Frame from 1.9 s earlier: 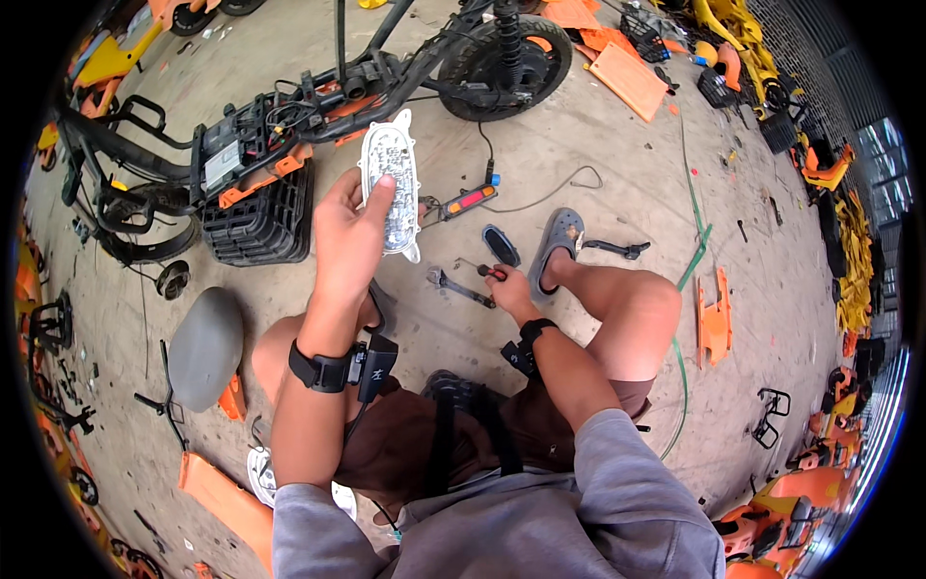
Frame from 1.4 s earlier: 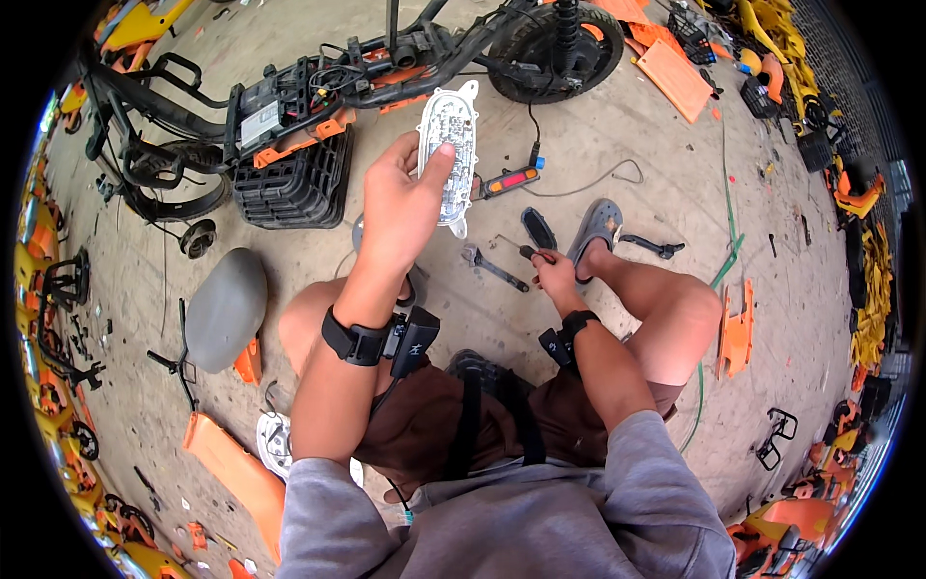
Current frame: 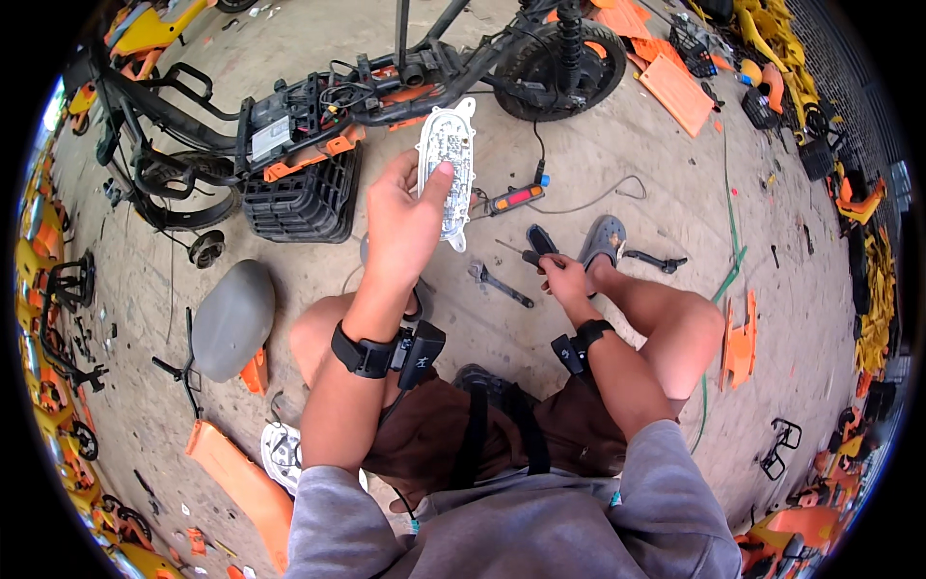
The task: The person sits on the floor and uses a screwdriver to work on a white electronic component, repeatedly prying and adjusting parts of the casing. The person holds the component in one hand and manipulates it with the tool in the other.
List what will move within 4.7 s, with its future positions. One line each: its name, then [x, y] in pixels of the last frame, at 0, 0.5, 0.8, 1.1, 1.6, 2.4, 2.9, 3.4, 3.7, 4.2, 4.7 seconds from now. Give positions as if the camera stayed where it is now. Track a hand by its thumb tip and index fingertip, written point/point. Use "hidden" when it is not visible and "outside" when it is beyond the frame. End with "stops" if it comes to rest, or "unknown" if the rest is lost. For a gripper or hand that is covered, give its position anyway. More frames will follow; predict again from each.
white oval LED light module: [447, 172] [431, 178] [461, 185] [483, 190] [492, 198] [483, 187] [486, 195] stops
black and red screwdriver: [528, 256] [570, 195] [596, 191] [581, 204] [579, 210] [614, 210] [609, 217] [604, 216] [604, 221] [607, 223] [600, 218]
left hand: [446, 162]/[449, 156] [433, 171]/[431, 166] [457, 171]/[431, 149] [480, 179]/[477, 149] [482, 174]/[492, 170] [490, 202]/[488, 193] [486, 209]/[485, 198] [486, 212]/[484, 201] stops
right hand: [542, 259]/[541, 257] [615, 193]/[596, 198] [652, 194]/[618, 195] [639, 205]/[605, 213] [637, 211]/[602, 218] [682, 210]/[660, 203] [675, 214]/[656, 207] [667, 214]/[653, 206] [664, 222]/[651, 212] [666, 225]/[652, 213] [654, 210]/[641, 208]

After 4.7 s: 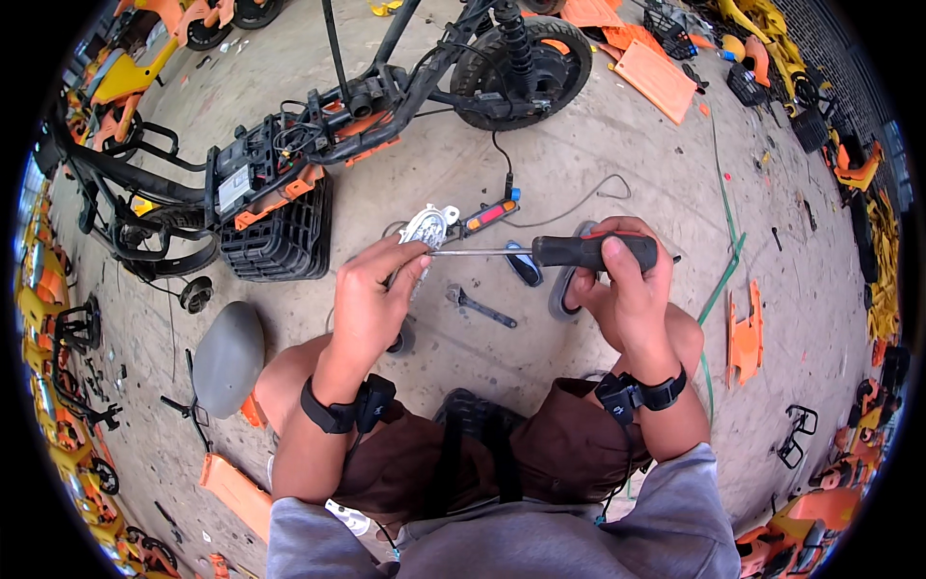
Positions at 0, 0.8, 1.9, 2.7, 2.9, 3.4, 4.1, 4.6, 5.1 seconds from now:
white oval LED light module: [421, 243] [429, 258] [430, 238] [430, 238] [434, 238] [423, 227] [399, 218] stops
black and red screwdriver: [543, 250] [558, 246] [558, 271] [533, 283] [532, 283] [511, 276] [490, 258] [490, 252] [483, 254]
left hand: [425, 260]/[424, 247] [436, 254]/[423, 224] [398, 233]/[424, 205] [408, 241]/[430, 207] [429, 290]/[425, 205] [417, 282]/[399, 200] [402, 264]/[374, 196] stops
right hand: [606, 235]/[593, 231] [624, 256]/[619, 236] [643, 283]/[630, 243] [587, 300]/[598, 264] [587, 301]/[597, 263] [576, 302]/[582, 238] [594, 290]/[613, 199] [598, 281]/[609, 207] [607, 286]/[611, 207]

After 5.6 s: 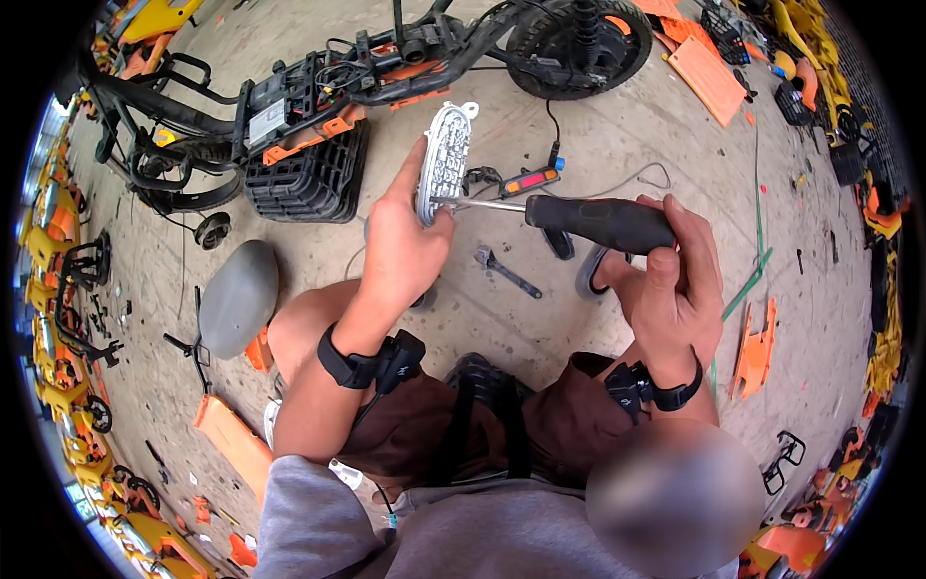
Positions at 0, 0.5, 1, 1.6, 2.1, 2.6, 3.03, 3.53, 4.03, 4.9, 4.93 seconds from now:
black and red screwdriver: [546, 211] [545, 219] [534, 230] [547, 227] [542, 228] [535, 226] [534, 226] [526, 241] stops
left hand: [443, 211]/[422, 144] [433, 209]/[416, 138] [422, 207]/[414, 135] [437, 210]/[424, 139] [431, 207]/[418, 139] [427, 211]/[417, 142] [428, 211]/[418, 141] [420, 216]/[416, 151] [413, 209]/[417, 143] [401, 210]/[417, 143] [402, 213]/[416, 148]
right hand: [660, 257]/[664, 188] [605, 250]/[628, 207] [582, 267]/[604, 227] [594, 263]/[622, 216] [589, 270]/[611, 233] [583, 259]/[613, 225] [579, 257]/[604, 226] [557, 274]/[583, 239] [554, 261]/[565, 243] [545, 263]/[559, 234] [543, 267]/[559, 236]

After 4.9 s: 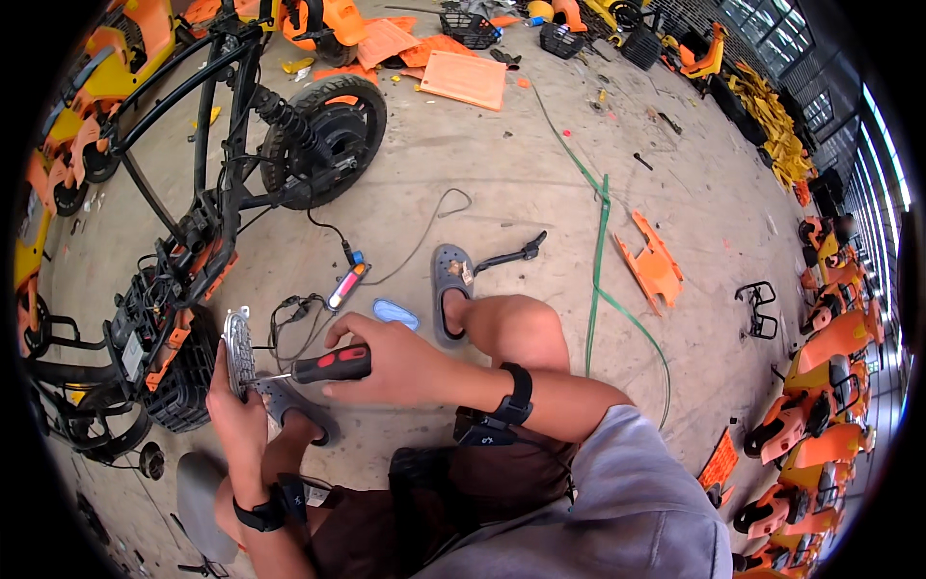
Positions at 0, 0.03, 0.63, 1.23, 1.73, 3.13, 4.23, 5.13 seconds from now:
right hand: [331, 382]/[335, 349] [333, 386]/[337, 351] [317, 393]/[320, 358] [321, 388]/[333, 355] [330, 378]/[341, 342] [328, 376]/[331, 339] [327, 377]/[324, 324] [329, 360]/[337, 335]

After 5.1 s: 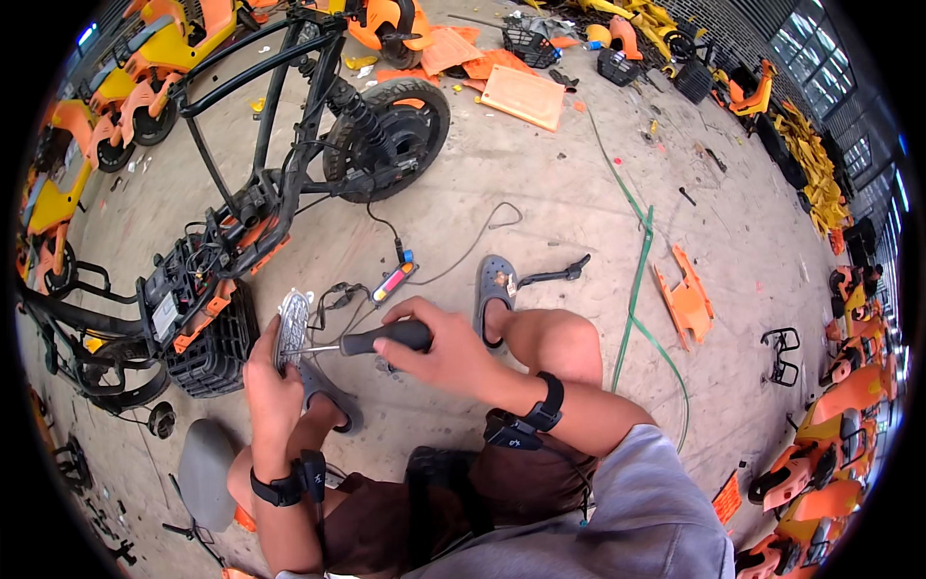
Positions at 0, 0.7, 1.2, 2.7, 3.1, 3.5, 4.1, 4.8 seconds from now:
white oval LED light module: [292, 329] [293, 347] [320, 337] [260, 325] [264, 327] [260, 325] [257, 324] [266, 314]
black and red screwdriver: [359, 343] [345, 357] [378, 350] [448, 347] [433, 325] [431, 328] [412, 291] [383, 310]
left hand: [283, 367]/[277, 319] [279, 381]/[281, 342] [300, 368]/[301, 332] [261, 337]/[253, 310] [262, 340]/[256, 311] [259, 338]/[254, 310] [262, 346]/[250, 311] [271, 348]/[257, 301]
right hand: [380, 345]/[390, 323] [369, 359]/[373, 338] [405, 352]/[411, 329] [439, 345]/[451, 341] [432, 329]/[442, 321] [432, 331]/[441, 323] [422, 283]/[428, 294] [438, 287]/[418, 299]

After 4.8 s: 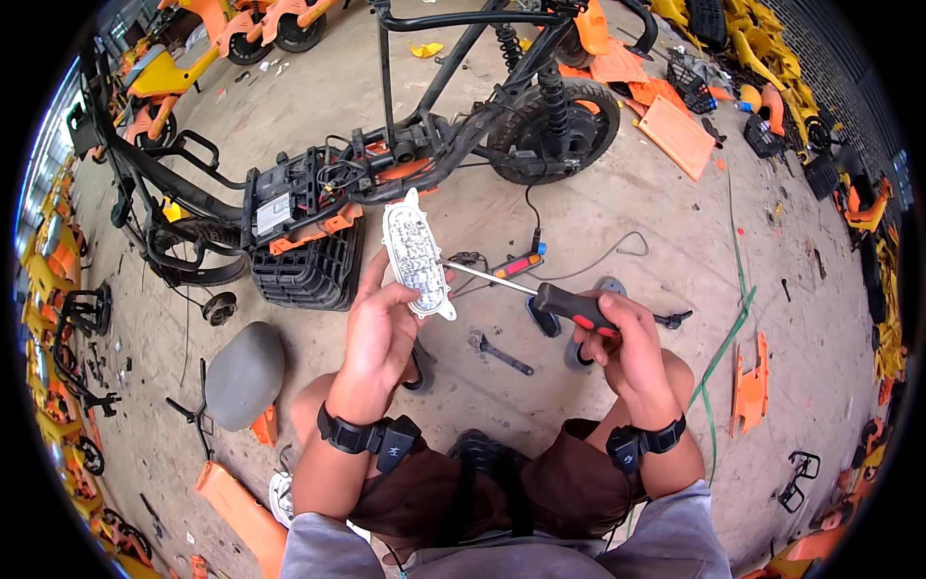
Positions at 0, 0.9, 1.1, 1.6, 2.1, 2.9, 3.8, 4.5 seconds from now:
black and red screwdriver: [543, 297] [544, 309] [542, 307] [539, 314] [538, 316] [530, 328] [526, 336] [521, 333]
left hand: [413, 292]/[405, 239] [391, 264]/[406, 235] [390, 261]/[406, 230] [411, 280]/[399, 235] [420, 295]/[395, 239] [426, 302]/[386, 240] [428, 308]/[391, 247] [424, 307]/[389, 249]
right hand: [606, 296]/[577, 299] [606, 313]/[582, 309] [603, 310]/[582, 304] [596, 319]/[580, 310] [594, 323]/[579, 313] [579, 349]/[579, 325] [570, 357]/[580, 332] [561, 360]/[578, 325]

